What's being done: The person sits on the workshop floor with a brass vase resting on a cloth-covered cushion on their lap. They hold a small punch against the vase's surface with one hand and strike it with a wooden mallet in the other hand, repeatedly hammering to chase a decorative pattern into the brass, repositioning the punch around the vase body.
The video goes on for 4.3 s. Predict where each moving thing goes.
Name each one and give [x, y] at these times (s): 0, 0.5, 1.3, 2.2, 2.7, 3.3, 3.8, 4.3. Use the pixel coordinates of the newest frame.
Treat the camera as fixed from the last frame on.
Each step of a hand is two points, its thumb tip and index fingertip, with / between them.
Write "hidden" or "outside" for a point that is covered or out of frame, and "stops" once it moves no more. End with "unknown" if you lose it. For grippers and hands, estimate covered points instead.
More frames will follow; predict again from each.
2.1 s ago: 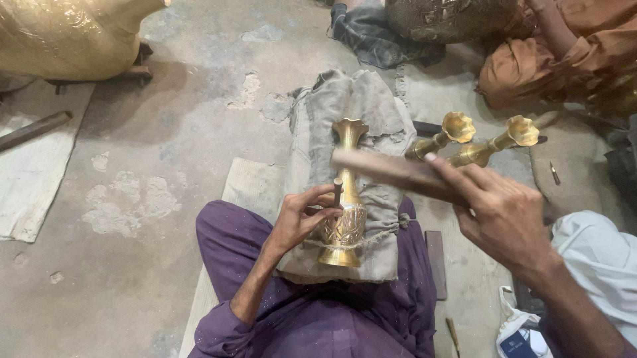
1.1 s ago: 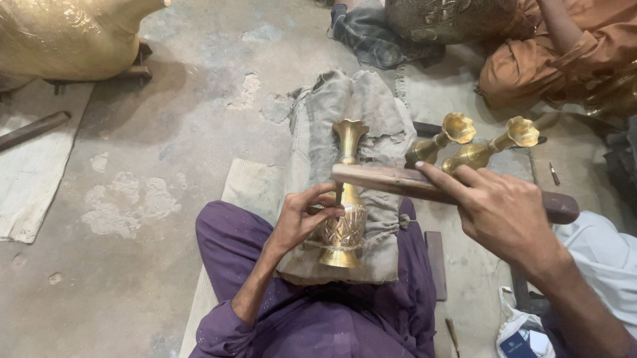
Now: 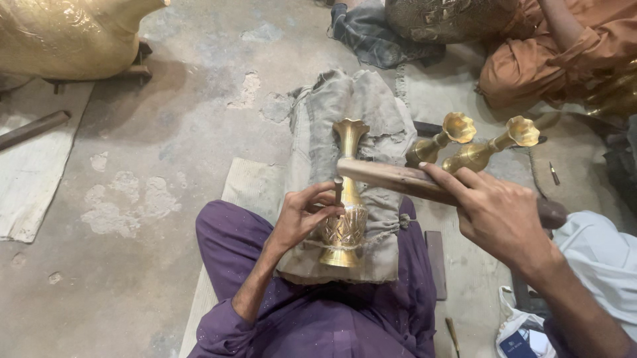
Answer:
wooden mallet stick: [448, 189] [441, 174] [447, 182] [455, 195] [444, 168] [452, 182] [451, 184] [441, 170]
right hand: [467, 202]/[429, 163] [463, 206]/[437, 156] [460, 192]/[423, 160] [470, 205]/[424, 171] [464, 197]/[436, 149] [466, 188]/[426, 161] [464, 189]/[425, 161] [458, 197]/[428, 146]

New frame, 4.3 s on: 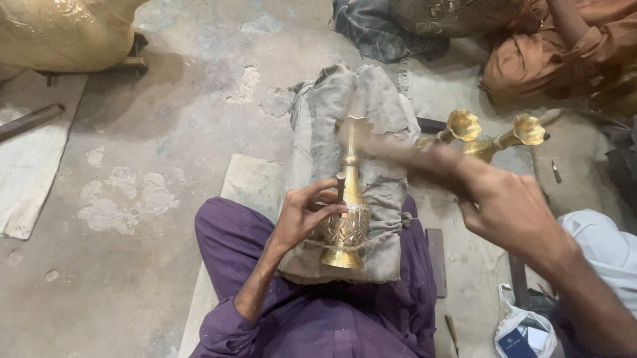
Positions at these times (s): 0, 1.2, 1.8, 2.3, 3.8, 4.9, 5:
wooden mallet stick: [445, 169] [445, 150] [445, 163] [439, 151] [448, 169] [443, 157] [452, 178]
right hand: [461, 196]/[431, 145] [455, 178]/[453, 131] [460, 189]/[437, 143] [446, 178]/[440, 139] [470, 183]/[448, 151] [462, 187]/[447, 144] [460, 186]/[439, 168]

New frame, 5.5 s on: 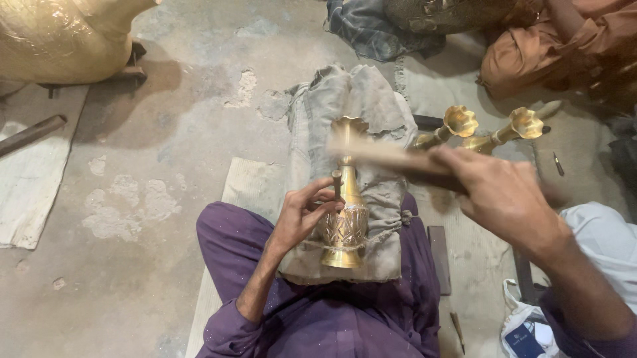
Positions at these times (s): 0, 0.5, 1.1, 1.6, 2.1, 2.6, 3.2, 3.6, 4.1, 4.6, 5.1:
wooden mallet stick: [444, 173] [440, 176] [443, 148] [442, 160] [447, 167] [447, 166] [442, 162] [438, 157] [435, 151] [450, 171] [450, 180]
right hand: [466, 187]/[433, 156] [456, 198]/[439, 151] [452, 182]/[452, 138] [464, 174]/[446, 140] [454, 175]/[436, 148] [454, 179]/[438, 149] [456, 174]/[435, 143] [458, 185]/[435, 144] [456, 184]/[438, 146] [475, 185]/[447, 148] [457, 189]/[445, 165]

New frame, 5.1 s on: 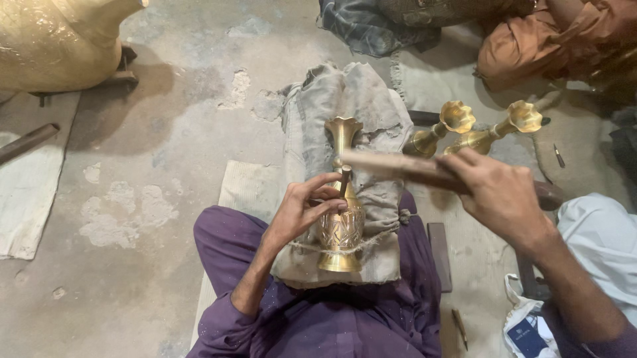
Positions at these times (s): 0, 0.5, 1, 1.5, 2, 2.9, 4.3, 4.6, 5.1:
wooden mallet stick: [448, 176] [447, 170] [448, 173] [440, 145] [439, 148] [447, 168] [439, 234] [440, 235] [420, 242]
small metal punch: [344, 182] [341, 184] [342, 185] [340, 182] [339, 181] [337, 183] [206, 170] [188, 164] [227, 169]
left hand: [340, 203]/[343, 175] [339, 201]/[341, 175] [340, 204]/[340, 176] [338, 201]/[337, 175] [338, 201]/[337, 175] [334, 200]/[335, 173] [204, 183]/[231, 167] [194, 175]/[203, 140] [226, 172]/[239, 169]
right hand: [455, 185]/[442, 161] [465, 181]/[442, 151] [472, 189]/[441, 152] [453, 174]/[440, 127] [457, 174]/[441, 128] [465, 178]/[439, 151] [381, 249]/[398, 240] [381, 249]/[397, 238] [373, 254]/[385, 244]

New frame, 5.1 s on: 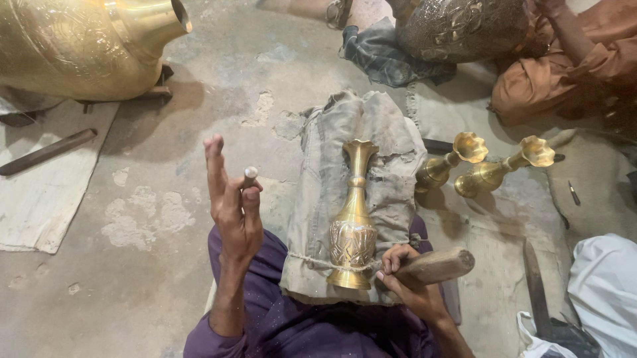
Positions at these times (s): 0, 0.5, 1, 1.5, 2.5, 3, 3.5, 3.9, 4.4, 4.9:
wooden mallet stick: [430, 268] [427, 270] [427, 269] [433, 270] [420, 207] [436, 213] [454, 187] [450, 180] stops
small metal punch: [249, 180] [231, 180] [300, 181] [307, 176] [354, 199] stops
left hand: [248, 183]/[259, 182] [233, 189]/[242, 174] [302, 190]/[312, 184] [316, 184]/[305, 160] [352, 219]/[355, 189] [353, 218]/[355, 190] stops
right hand: [381, 277]/[394, 268] [379, 278]/[394, 269] [378, 278]/[391, 269] [379, 276]/[392, 269] [419, 246]/[428, 209] [436, 230]/[426, 191] [459, 212]/[446, 157] [457, 210]/[439, 155] [459, 209]/[439, 160] [456, 210]/[435, 162]

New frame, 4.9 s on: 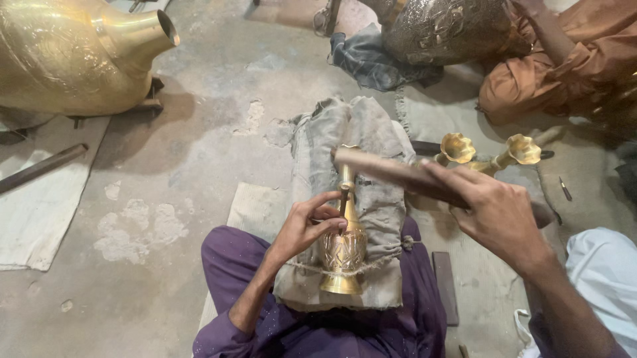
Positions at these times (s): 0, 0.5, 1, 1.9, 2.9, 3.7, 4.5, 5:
wooden mallet stick: [440, 183] [441, 187] [440, 184] [443, 200] [439, 184] [438, 172] [435, 185] [434, 178]

